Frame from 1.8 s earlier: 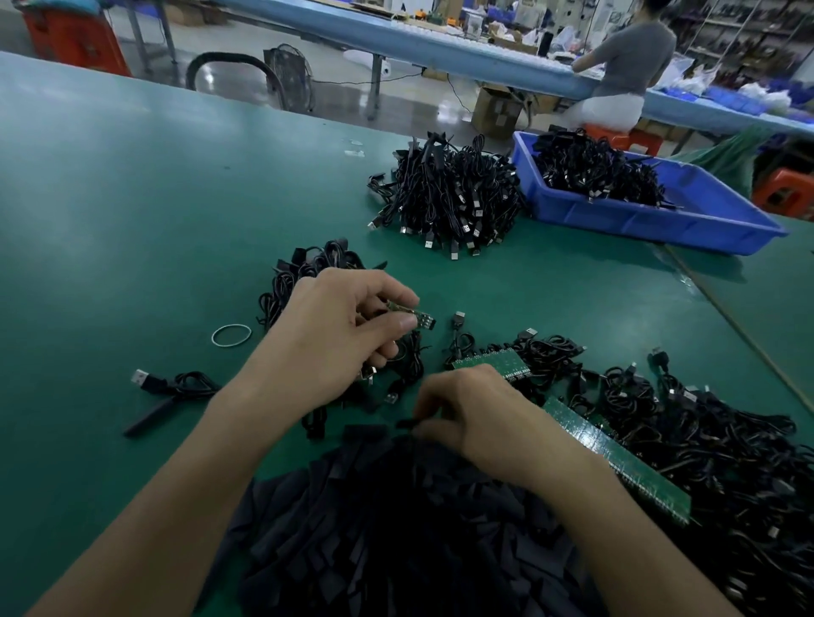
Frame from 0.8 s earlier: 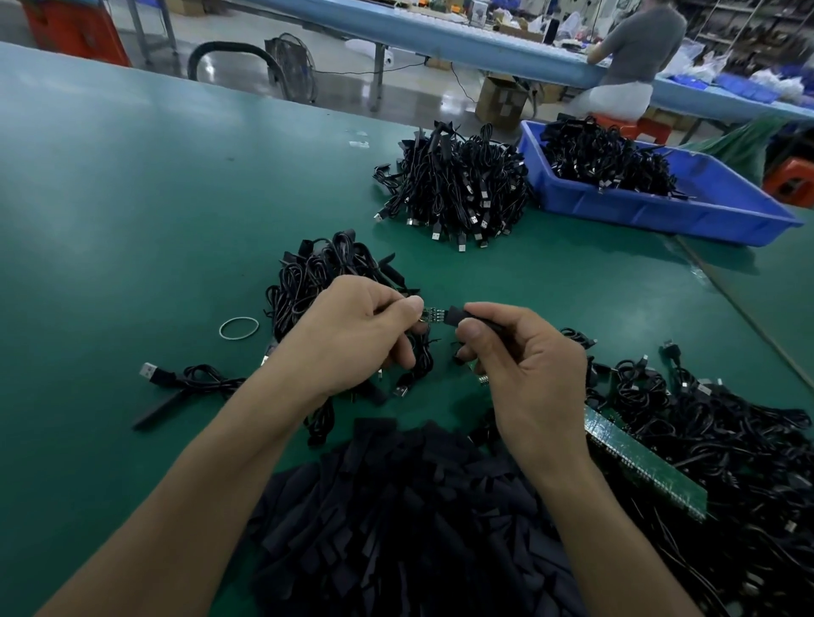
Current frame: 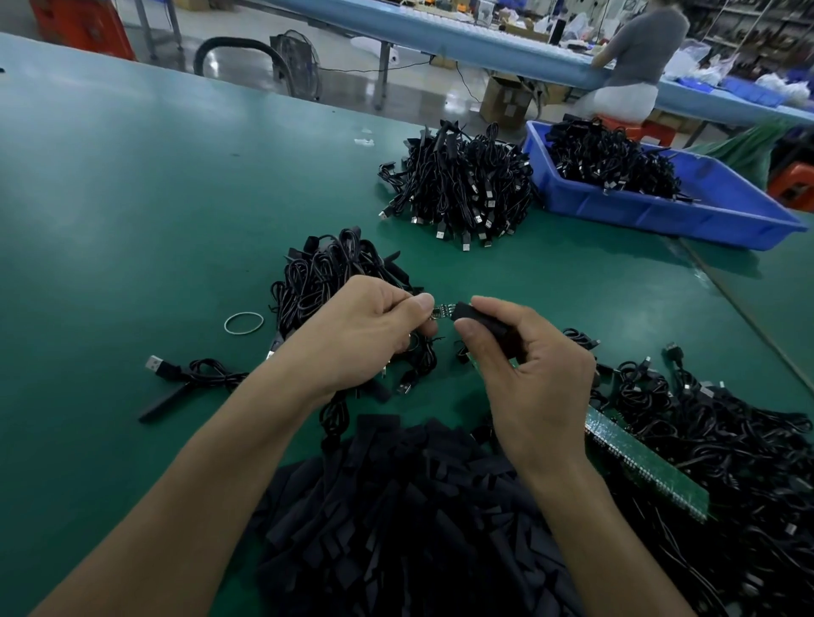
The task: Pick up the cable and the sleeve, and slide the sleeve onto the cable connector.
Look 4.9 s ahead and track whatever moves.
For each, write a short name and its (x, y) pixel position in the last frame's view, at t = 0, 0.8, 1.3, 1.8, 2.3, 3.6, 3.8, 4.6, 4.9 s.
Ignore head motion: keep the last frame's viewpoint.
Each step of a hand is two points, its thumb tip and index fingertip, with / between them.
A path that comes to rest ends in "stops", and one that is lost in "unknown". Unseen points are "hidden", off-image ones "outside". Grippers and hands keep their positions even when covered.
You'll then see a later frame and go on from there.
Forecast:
black USB cable with small circuit board: (346, 397) (378, 378) (369, 393) (364, 396) (374, 398) (451, 371) (473, 352) (359, 264) hidden
black sleeve: (483, 323) (499, 331) (501, 334) (494, 334) (496, 327) (514, 280) (543, 270) hidden hidden
short green circuit board strip with cables: (495, 369) (495, 369) (495, 369) (495, 369) (495, 369) (495, 369) (495, 369) (503, 339) (514, 343)
left hand: (427, 290)/(430, 338) (448, 324)/(441, 325) (451, 332)/(443, 332) (446, 335)/(440, 332) (448, 340)/(450, 327) (485, 363)/(456, 323) (490, 368)/(481, 351) (377, 239)/(354, 212) (506, 334)/(488, 318)
right hand: (465, 317)/(472, 293) (484, 326)/(481, 314) (484, 330)/(481, 312) (475, 334)/(473, 314) (474, 328)/(482, 296) (498, 288)/(535, 238) (527, 274)/(557, 242) (500, 333)/(486, 333) (496, 338)/(493, 345)

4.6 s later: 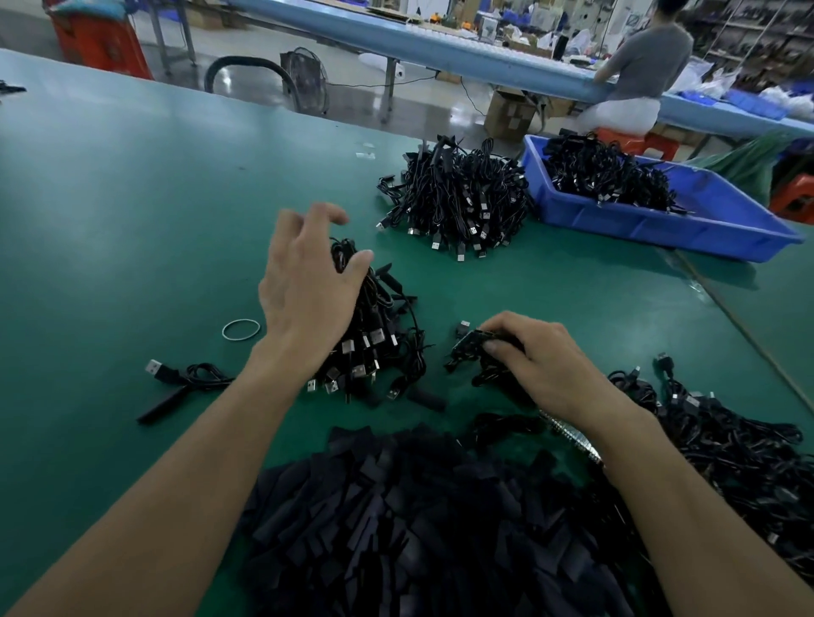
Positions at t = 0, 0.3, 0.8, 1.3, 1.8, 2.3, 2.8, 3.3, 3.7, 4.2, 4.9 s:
black USB cable with small circuit board: hidden hidden (481, 373) (449, 352) (369, 369) (367, 397) (368, 402) (357, 412) stops
black sleeve: (426, 399) (426, 399) (426, 399) (426, 399) (426, 399) (425, 391) (470, 341) (490, 338) (491, 341) (489, 342) (483, 353)
short green circuit board strip with cables: (483, 346) (493, 351) (508, 356) (551, 316) (471, 391) stops
left hand: (367, 250)/(345, 225) (489, 342)/(473, 326) (485, 353)/(474, 355) (435, 264)/(446, 275) (398, 294)/(414, 255) (400, 312)/(423, 311) (408, 320)/(427, 307) (418, 326)/(433, 319) (426, 331)/(443, 331) (429, 329)/(447, 335) (433, 340)/(450, 344)
right hand: (486, 341)/(473, 341) (481, 346)/(477, 352) (488, 353)/(475, 358) (557, 301)/(554, 284) (426, 381)/(423, 368) (433, 386)/(430, 389) (473, 343)/(463, 321) (469, 336)/(472, 312) (472, 337)/(472, 320) (469, 337)/(474, 314) (464, 362)/(454, 334)

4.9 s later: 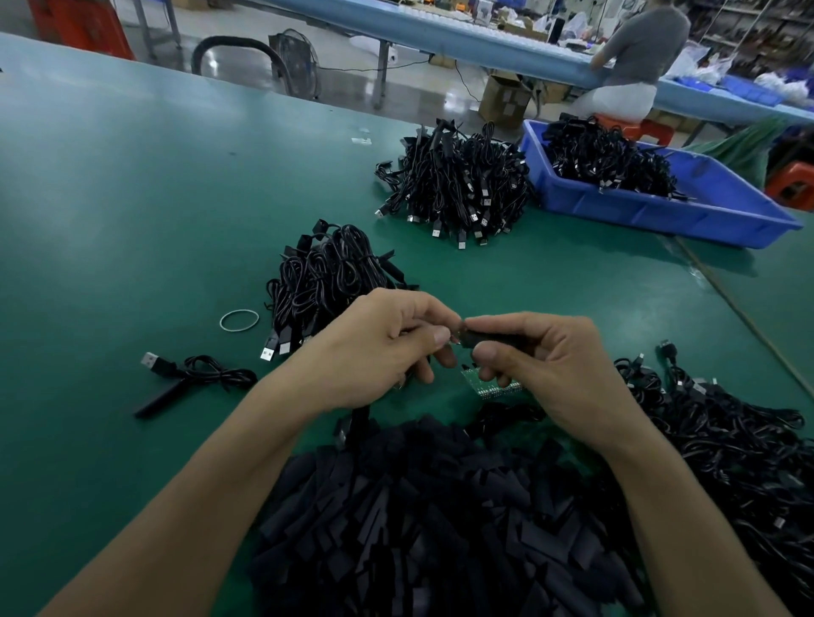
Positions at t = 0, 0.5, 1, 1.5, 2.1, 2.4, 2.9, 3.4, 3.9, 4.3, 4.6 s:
black USB cable with small circuit board: (362, 410) (366, 407) (373, 408) (382, 405) (406, 401) (408, 403) (412, 406) (441, 332) (326, 260) hidden hidden
black sleeve: (496, 341) (502, 338) (498, 337) (490, 321) (493, 298) (496, 292) (489, 287) (521, 255) hidden hidden hidden
short green circuit board strip with cables: (493, 382) (493, 382) (493, 382) (493, 382) (493, 382) (493, 382) (493, 382) (493, 382) (499, 356) (495, 341) (521, 351)
left hand: (441, 329)/(460, 333) (454, 330)/(445, 354) (451, 333)/(454, 355) (454, 333)/(457, 353) (461, 319)/(464, 346) (462, 316)/(468, 341) (462, 310)/(471, 332) (461, 328)/(455, 290) (340, 239)/(320, 228) (451, 270)/(441, 263) (505, 336)/(485, 330)
right hand: (475, 351)/(465, 322) (476, 339)/(474, 320) (477, 338)/(474, 319) (477, 329)/(494, 289) (473, 307)/(506, 257) (478, 298)/(521, 248) (476, 301)/(509, 250) (519, 264)/(544, 229) (492, 352)/(474, 347) (483, 335)/(485, 337) (491, 346)/(486, 349)

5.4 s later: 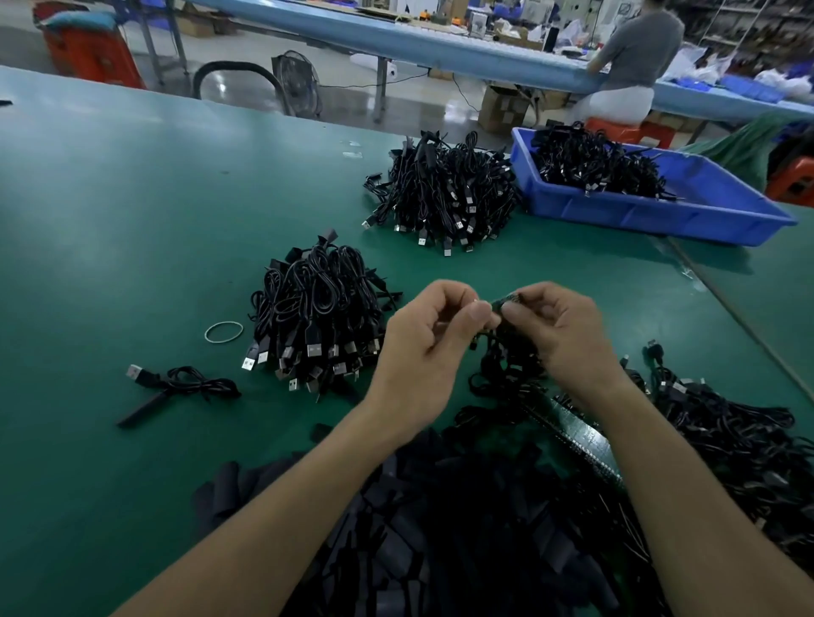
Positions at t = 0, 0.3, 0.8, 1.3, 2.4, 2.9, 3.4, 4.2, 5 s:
black USB cable with small circuit board: (492, 356) (386, 328) (354, 311) (350, 339) (355, 351) (350, 359) (345, 369) (335, 383) (336, 389)
black sleeve: hidden hidden hidden hidden (442, 400) (434, 344) (444, 328) stops
short green circuit board strip with cables: (511, 318) (557, 288) (428, 361) stops
left hand: (481, 301)/(483, 315) (353, 202)/(363, 214) (347, 272)/(357, 208) (377, 289)/(392, 273) (373, 299)/(390, 292) (376, 310)/(386, 293) (382, 315)/(394, 301) (392, 311)/(405, 303) (389, 308)/(405, 304)
right hand: (500, 307)/(502, 307) (570, 267)/(572, 273) (394, 416)/(393, 389) (396, 437)/(413, 430) (404, 390)/(423, 410) (415, 356)/(425, 333) (420, 330)/(430, 304) (423, 324)/(440, 294) (419, 327)/(430, 299)

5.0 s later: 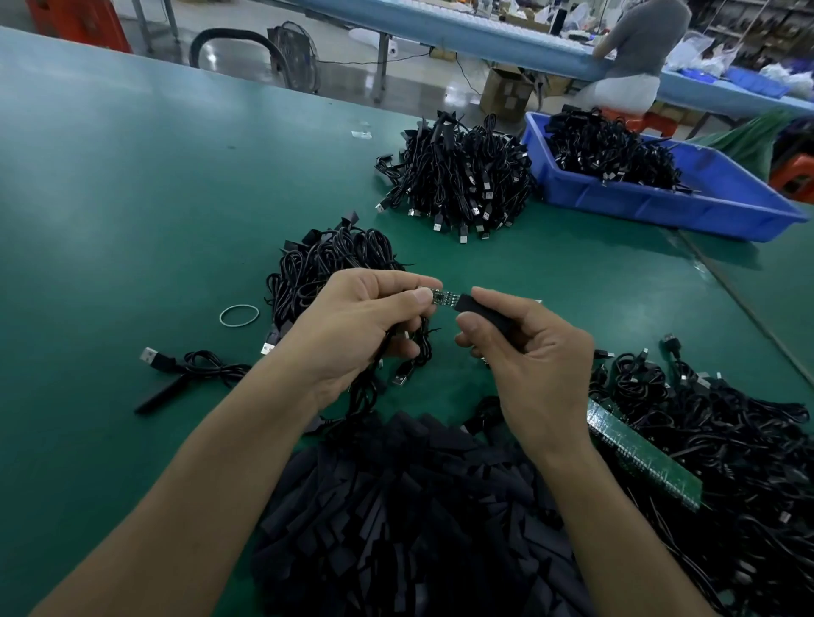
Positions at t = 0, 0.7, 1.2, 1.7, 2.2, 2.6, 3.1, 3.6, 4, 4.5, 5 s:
black USB cable with small circuit board: (369, 379) (368, 381) (370, 384) (371, 388) (365, 382) (362, 382) (375, 382) (367, 387) (370, 391) (381, 387) (394, 392)
black sleeve: (487, 317) (487, 321) (488, 313) (496, 310) (495, 311) (499, 318) (506, 328) (496, 329) (490, 329) (487, 298) (477, 291)
left hand: (425, 296)/(441, 293) (430, 297)/(429, 288) (428, 290)/(422, 285) (437, 294)/(425, 291) (440, 311)/(428, 305) (447, 320)/(434, 314) (453, 328)/(442, 323) (452, 335)/(444, 330) (453, 330)/(448, 326) (446, 322)/(439, 302) (449, 320)/(433, 308)
right hand: (463, 317)/(474, 288) (463, 334)/(469, 297) (464, 320)/(466, 291) (470, 309)/(478, 287) (474, 315)/(473, 292) (479, 327)/(471, 305) (482, 330)/(479, 313) (475, 336)/(473, 310) (470, 331)/(468, 305) (482, 296)/(515, 264) (470, 303)/(502, 261)

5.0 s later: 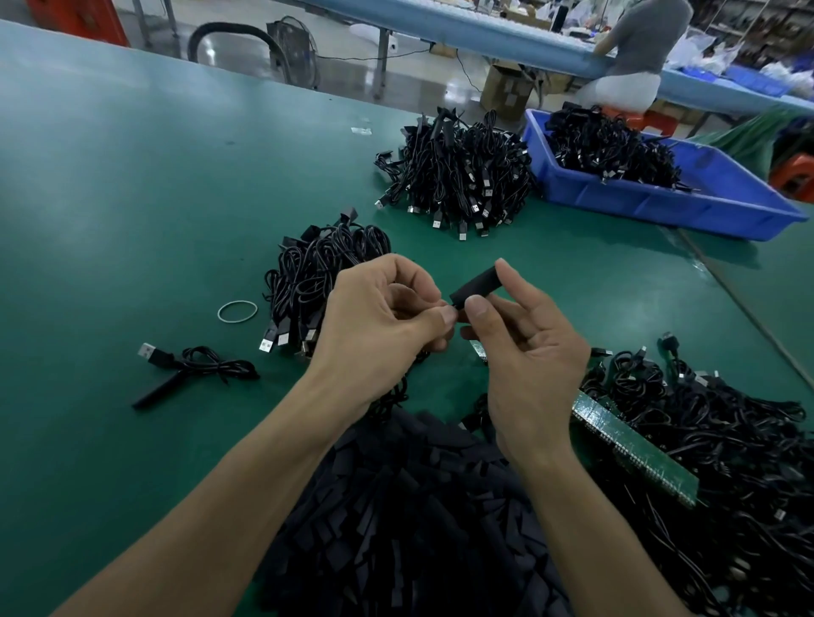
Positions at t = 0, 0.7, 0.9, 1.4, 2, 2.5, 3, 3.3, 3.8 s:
black USB cable with small circuit board: (392, 388) (440, 344) (370, 270) (361, 258) hidden hidden hidden hidden hidden
black USB cable with small circuit board: hidden hidden hidden hidden (504, 362) (512, 356) (405, 324) (400, 334) (399, 340)
black sleeve: (476, 288) (525, 246) (358, 189) hidden hidden hidden hidden hidden hidden
short green circuit board strip with cables: (482, 350) (482, 350) (482, 350) (500, 328) (533, 342) (547, 328) (506, 335) (541, 345) (541, 345)
left hand: (448, 316)/(431, 304) (458, 315)/(457, 328) (388, 233)/(394, 245) (359, 223)/(367, 211) (500, 326)/(492, 334) (507, 304)/(503, 317) (436, 216)/(473, 231) (400, 279)/(434, 256) (434, 303)/(453, 296)
right hand: (468, 299)/(500, 258) (535, 254)/(552, 219) (480, 355)/(482, 292) (484, 322)/(488, 320) (497, 334)/(497, 341) (530, 305)/(522, 312) (480, 342)/(488, 332) (405, 410)/(403, 377) (401, 401)/(401, 399)

